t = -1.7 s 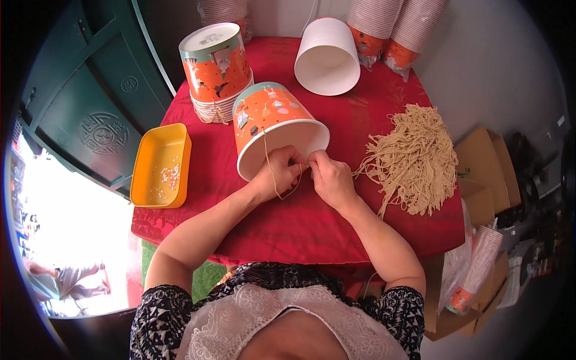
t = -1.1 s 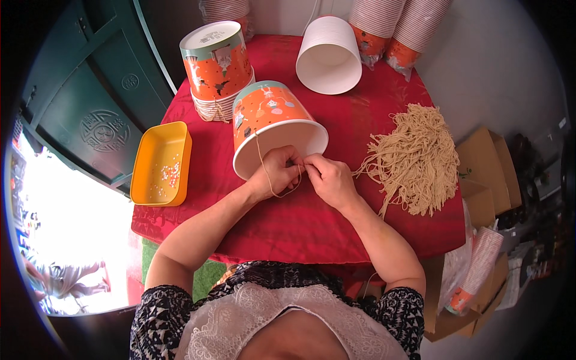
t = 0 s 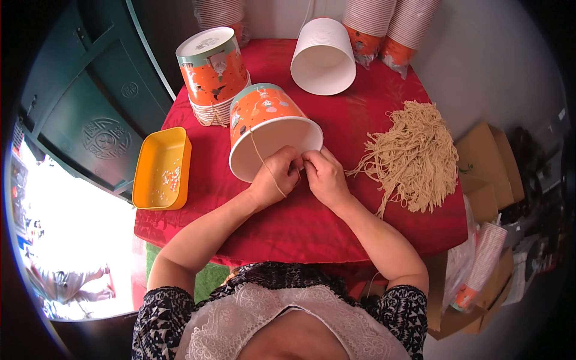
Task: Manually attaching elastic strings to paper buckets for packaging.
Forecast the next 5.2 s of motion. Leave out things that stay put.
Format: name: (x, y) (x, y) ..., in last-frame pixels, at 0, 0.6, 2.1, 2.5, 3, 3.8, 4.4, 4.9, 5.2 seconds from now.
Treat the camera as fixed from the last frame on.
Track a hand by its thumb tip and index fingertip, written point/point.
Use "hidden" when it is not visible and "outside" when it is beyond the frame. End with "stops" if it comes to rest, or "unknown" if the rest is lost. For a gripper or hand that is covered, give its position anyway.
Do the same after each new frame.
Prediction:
orange printed paper bucket: (274, 131) (273, 131) (269, 130) (270, 130) (269, 132) (270, 133) (265, 134) (263, 134) (259, 134)
tan elastic string: (275, 180) (269, 184) (268, 190) (274, 183) (278, 182) (278, 185) (275, 183) stops
left hand: (295, 173)/(296, 168) (292, 167)/(291, 160) (292, 170)/(286, 171) (298, 167)/(293, 168) (295, 175)/(295, 169) (299, 173)/(298, 170) (296, 163)/(293, 166) (295, 159)/(294, 165) (285, 162)/(290, 162)
right hand: (309, 162)/(305, 156) (308, 163)/(301, 152) (308, 176)/(307, 168) (308, 173)/(306, 167) (307, 167)/(307, 167) (308, 166)/(312, 164) (305, 169)/(307, 164) stops

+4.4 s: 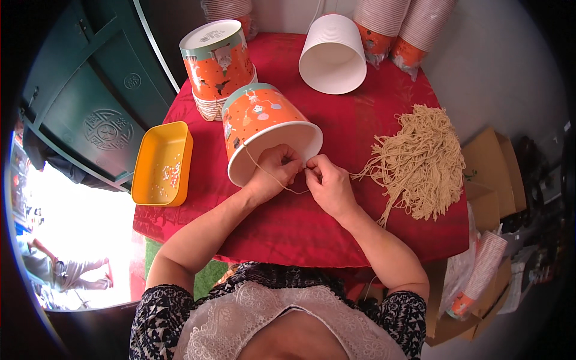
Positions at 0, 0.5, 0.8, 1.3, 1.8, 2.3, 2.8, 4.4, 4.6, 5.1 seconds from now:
left hand: (301, 163)/(297, 166) (299, 159)/(298, 165) (289, 161)/(295, 162) (292, 171)/(290, 167) (294, 170)/(292, 166) (293, 170)/(292, 168) (293, 169)/(291, 168) (285, 170)/(284, 170) (284, 169)/(280, 169) (284, 166)/(280, 166)

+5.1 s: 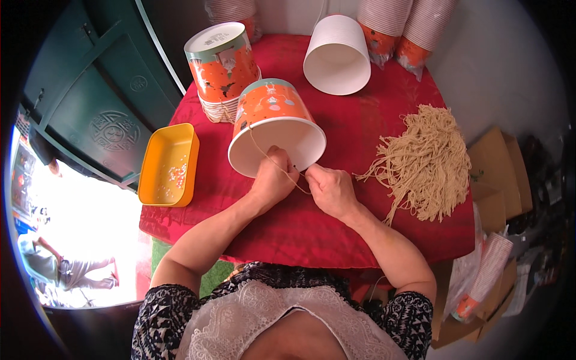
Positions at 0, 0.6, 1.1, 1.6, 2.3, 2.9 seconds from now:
orange printed paper bucket: (275, 127) (280, 123) (299, 101) (247, 121) (254, 137) (258, 134)
tan elastic string: (285, 174) (284, 151) (304, 144) (271, 201) (269, 227) (270, 199)
left hand: (290, 167)/(286, 167) (295, 161)/(290, 160) (280, 203)/(282, 208) (171, 138)/(219, 122) (211, 151)/(247, 131) (226, 162)/(245, 136)
right hand: (309, 173)/(311, 174) (313, 151)/(320, 164) (338, 134)/(334, 154) (319, 144)/(327, 153) (256, 210)/(249, 179) (268, 205)/(277, 209)

